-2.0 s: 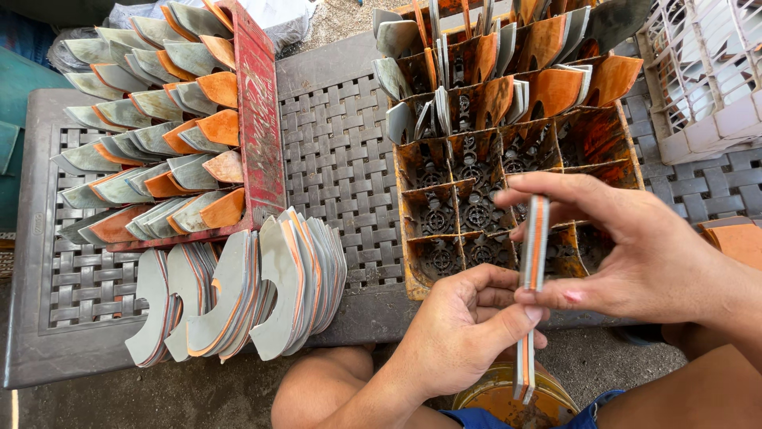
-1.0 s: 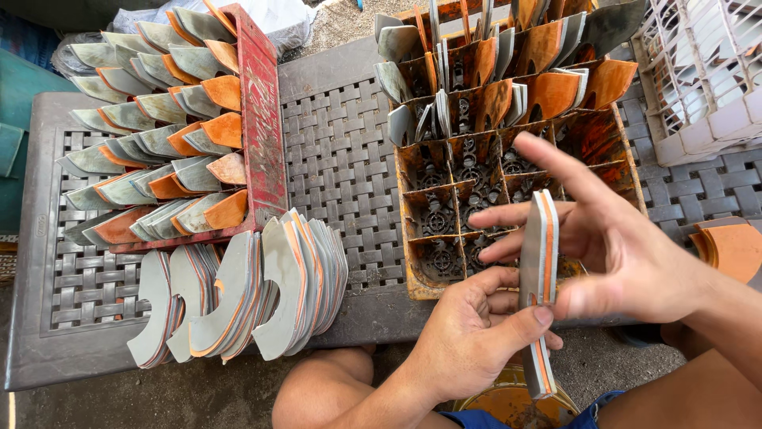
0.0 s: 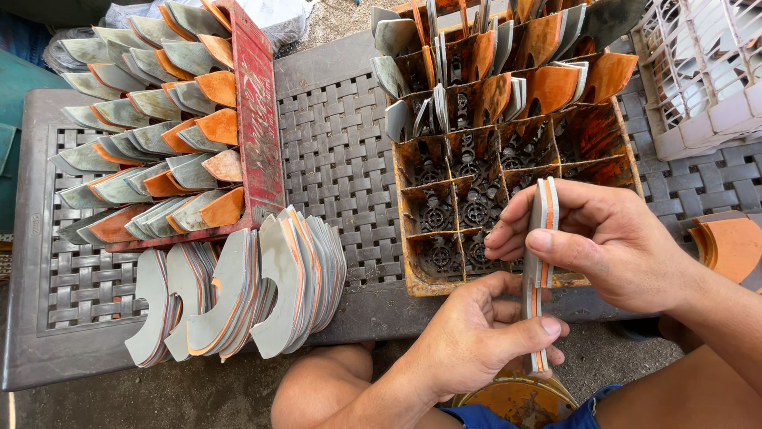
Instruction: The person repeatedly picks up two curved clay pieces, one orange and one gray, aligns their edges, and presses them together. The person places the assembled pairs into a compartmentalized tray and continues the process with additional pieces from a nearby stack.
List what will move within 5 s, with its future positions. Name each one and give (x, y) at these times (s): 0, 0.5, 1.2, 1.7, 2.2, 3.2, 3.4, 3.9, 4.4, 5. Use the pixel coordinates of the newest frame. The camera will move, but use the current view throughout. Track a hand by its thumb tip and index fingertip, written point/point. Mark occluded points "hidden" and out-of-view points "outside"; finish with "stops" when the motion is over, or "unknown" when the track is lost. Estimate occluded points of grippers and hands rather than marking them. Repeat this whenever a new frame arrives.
gray and orange curved layered stack: (539, 274) (558, 267) (557, 234) (545, 256) (564, 282) outside hidden hidden hidden hidden
orange curved piece: (608, 75) (608, 75) (608, 75) (608, 75) (608, 75) (608, 75) (608, 75) (608, 75) (612, 29) (520, 190)
left hand: (551, 323)/(547, 298) (543, 309)/(561, 287) (541, 289)/(549, 275) (561, 293)/(565, 304) (545, 305)/(566, 314) (527, 385)/(517, 314) (545, 363)/(539, 309) (486, 177)/(465, 191) (524, 204)/(507, 213) (527, 214)/(515, 174)
right hand: (535, 235)/(508, 221) (559, 216)/(527, 204) (656, 91)/(564, 181) (632, 109)/(570, 201) (679, 106)/(599, 211) outside (756, 186)/(709, 177) (610, 75)/(628, 12) (620, 72)/(659, 6) (576, 131)/(585, 59)

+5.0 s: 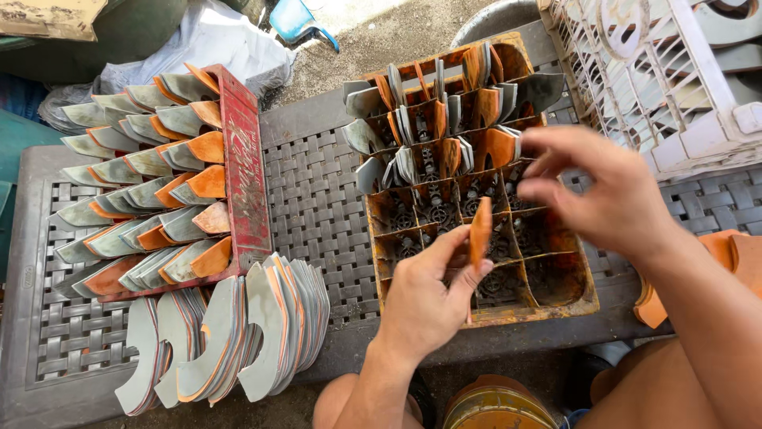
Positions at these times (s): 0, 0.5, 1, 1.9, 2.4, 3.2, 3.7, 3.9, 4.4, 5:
orange curved piece: (479, 244) (471, 245) (472, 245) (567, 250) (523, 262) (526, 266) (531, 265) (523, 263) (542, 266) (545, 266)
gray curved piece: (514, 143) (523, 138) (579, 158) (462, 254) (493, 256) (516, 260) (523, 269) (515, 267) (532, 270) (537, 271)
left hand: (485, 267)/(475, 229) (477, 270)/(460, 225) (487, 272)/(470, 233) (485, 280)/(488, 250) (499, 278)/(475, 278) (525, 289)/(508, 253) (518, 285)/(529, 274) (516, 282)/(527, 273) (529, 286)/(536, 276) (543, 312)/(556, 291)
right hand: (522, 192)/(523, 133) (530, 157)/(519, 114) (594, 180)/(614, 123) (640, 234)/(563, 207) (525, 249)/(513, 217) (532, 227)/(513, 208) (525, 275)/(519, 171) (524, 293)/(514, 159) (532, 233)/(514, 202) (530, 269)/(523, 172)

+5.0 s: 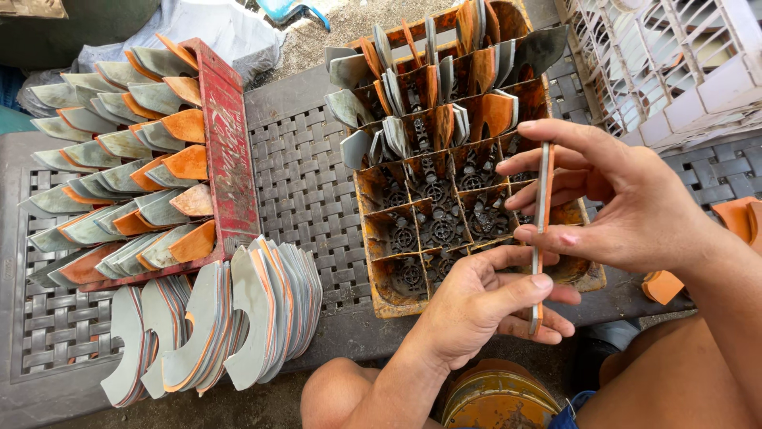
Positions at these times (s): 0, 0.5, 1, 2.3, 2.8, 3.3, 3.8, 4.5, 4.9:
orange curved piece: (545, 232) (538, 229) (529, 210) (474, 229) (479, 232) (480, 233) (476, 230) (503, 244) (500, 246)
gray curved piece: (538, 232) (529, 229) (505, 188) (469, 229) (473, 233) (474, 233) (470, 230) (494, 244) (494, 246)
gray curved piece: (513, 110) (513, 110) (513, 110) (513, 110) (540, 99) (525, 108) (605, 92) (509, 245) (504, 246)
left hand: (543, 278)/(557, 259) (531, 261)/(559, 260) (524, 262)/(516, 253) (485, 244)/(471, 203) (489, 248)/(474, 207) (489, 249)/(474, 209) (483, 246)/(470, 206) (503, 258)/(497, 222) (506, 260)/(499, 225)
right hand: (530, 233)/(524, 124) (552, 170)/(523, 161) (529, 175)/(534, 167) (514, 131)/(510, 81) (528, 112)/(517, 79) (527, 132)/(515, 86) (601, 127)/(616, 48) (510, 216)/(489, 171) (505, 219)/(485, 170)

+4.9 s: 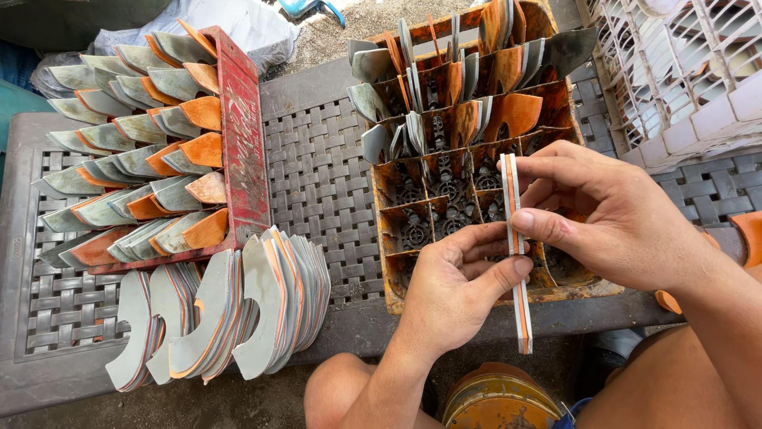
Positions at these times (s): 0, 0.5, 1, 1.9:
orange curved piece: (518, 248) (530, 254) (532, 261) (525, 250)
gray curved piece: (512, 248) (524, 254) (524, 261) (520, 250)
gray curved piece: (524, 248) (535, 254) (538, 261) (530, 250)
left hand: (524, 262)/(516, 228) (533, 275)/(533, 244) (530, 275)/(536, 255) (529, 277)/(532, 261)
right hand: (524, 220)/(506, 172) (536, 264)/(514, 162) (529, 262)/(503, 183) (530, 276)/(501, 156)

